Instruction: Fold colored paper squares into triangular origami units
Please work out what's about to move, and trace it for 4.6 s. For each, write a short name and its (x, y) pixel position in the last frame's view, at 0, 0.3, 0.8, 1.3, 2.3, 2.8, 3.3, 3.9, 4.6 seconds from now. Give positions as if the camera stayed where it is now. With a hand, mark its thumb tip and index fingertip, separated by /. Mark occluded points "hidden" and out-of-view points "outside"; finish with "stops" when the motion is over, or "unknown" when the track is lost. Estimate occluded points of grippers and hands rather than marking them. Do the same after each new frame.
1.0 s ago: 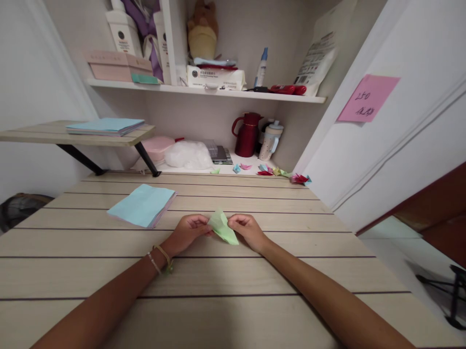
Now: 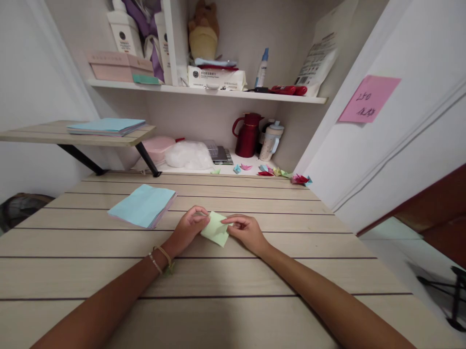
light green origami paper: (216, 229) (220, 225) (219, 220) (217, 223) (219, 228) (219, 230) (225, 234) (225, 226) (220, 226)
left hand: (212, 221)/(208, 217) (215, 234)/(212, 224) (210, 222)/(206, 219) (210, 221)/(212, 220) (215, 228)/(211, 233) (215, 229)/(212, 230) (216, 228)/(215, 224) (218, 231)/(216, 224) (216, 227)/(217, 227)

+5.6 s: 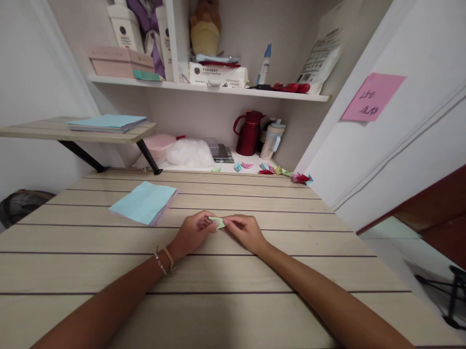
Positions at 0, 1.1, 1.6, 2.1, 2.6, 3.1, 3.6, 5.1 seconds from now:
light green origami paper: (218, 222) (225, 224) (221, 231) (220, 232) (221, 224) (215, 223) stops
left hand: (218, 226)/(217, 222) (219, 227)/(218, 224) (220, 229)/(222, 228) (217, 227)/(222, 227) (214, 222)/(214, 218) (218, 228)/(215, 224) (216, 222)/(215, 218) (159, 206)/(158, 209)

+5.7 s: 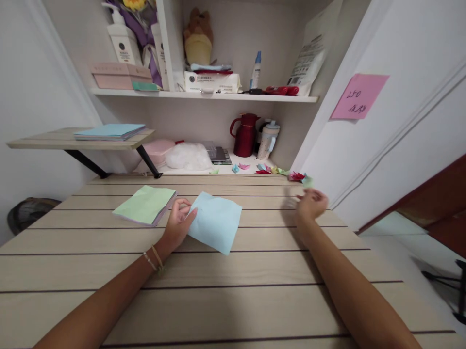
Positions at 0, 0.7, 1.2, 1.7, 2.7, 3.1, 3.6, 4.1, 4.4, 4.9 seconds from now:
light blue origami paper: (215, 221) (217, 212) (215, 217) (210, 212) (202, 209) (202, 201) (209, 202) (209, 217) (209, 212) (206, 202)
left hand: (198, 212)/(194, 206) (205, 223)/(205, 205) (202, 218)/(202, 212) (200, 214)/(199, 213) (186, 205)/(181, 203) (205, 222)/(203, 214) (202, 213)/(199, 205) (198, 215)/(202, 209) (200, 218)/(202, 209) (202, 217)/(202, 210)

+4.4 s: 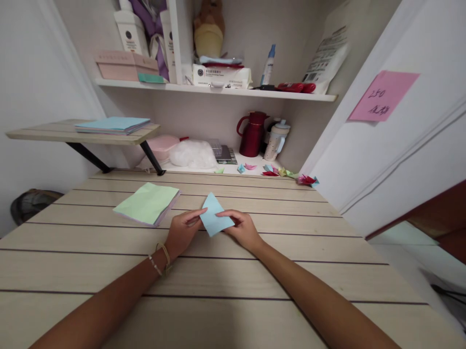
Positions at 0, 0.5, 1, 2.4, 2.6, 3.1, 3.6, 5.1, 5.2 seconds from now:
light blue origami paper: (214, 215) (212, 205) (214, 209) (218, 222) (217, 221) (219, 218) (216, 233) (212, 221) (212, 219)
left hand: (204, 220)/(206, 210) (206, 220)/(206, 211) (209, 218)/(205, 207) (209, 220)/(210, 219) (209, 219)/(209, 218) (210, 220)/(209, 220) (210, 218)/(211, 219) (208, 218)/(207, 216) (209, 219)/(207, 220)
right hand: (220, 229)/(218, 218) (221, 225)/(221, 218) (224, 217)/(222, 216) (224, 220)/(224, 217) (225, 222)/(223, 214) (224, 221)/(222, 216) (226, 225)/(220, 221) (222, 221)/(218, 219) (222, 221)/(219, 221)

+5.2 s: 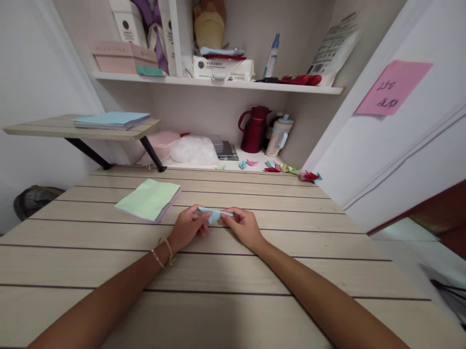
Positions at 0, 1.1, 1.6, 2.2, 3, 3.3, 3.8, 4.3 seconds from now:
left hand: (211, 215)/(209, 216) (215, 224)/(219, 214) (212, 223)/(210, 206) (209, 217)/(210, 217) (210, 216)/(211, 214) (215, 225)/(215, 212) (214, 220)/(214, 227) (214, 223)/(213, 222)

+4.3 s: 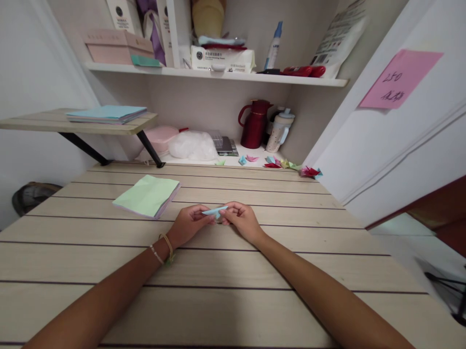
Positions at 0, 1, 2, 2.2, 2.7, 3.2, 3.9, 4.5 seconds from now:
left hand: (213, 219)/(213, 218) (214, 219)/(221, 219) (214, 220)/(218, 206) (214, 220)/(219, 206) (211, 210)/(211, 200) (216, 217)/(218, 212) (212, 213)/(214, 215) (211, 208)/(212, 208)

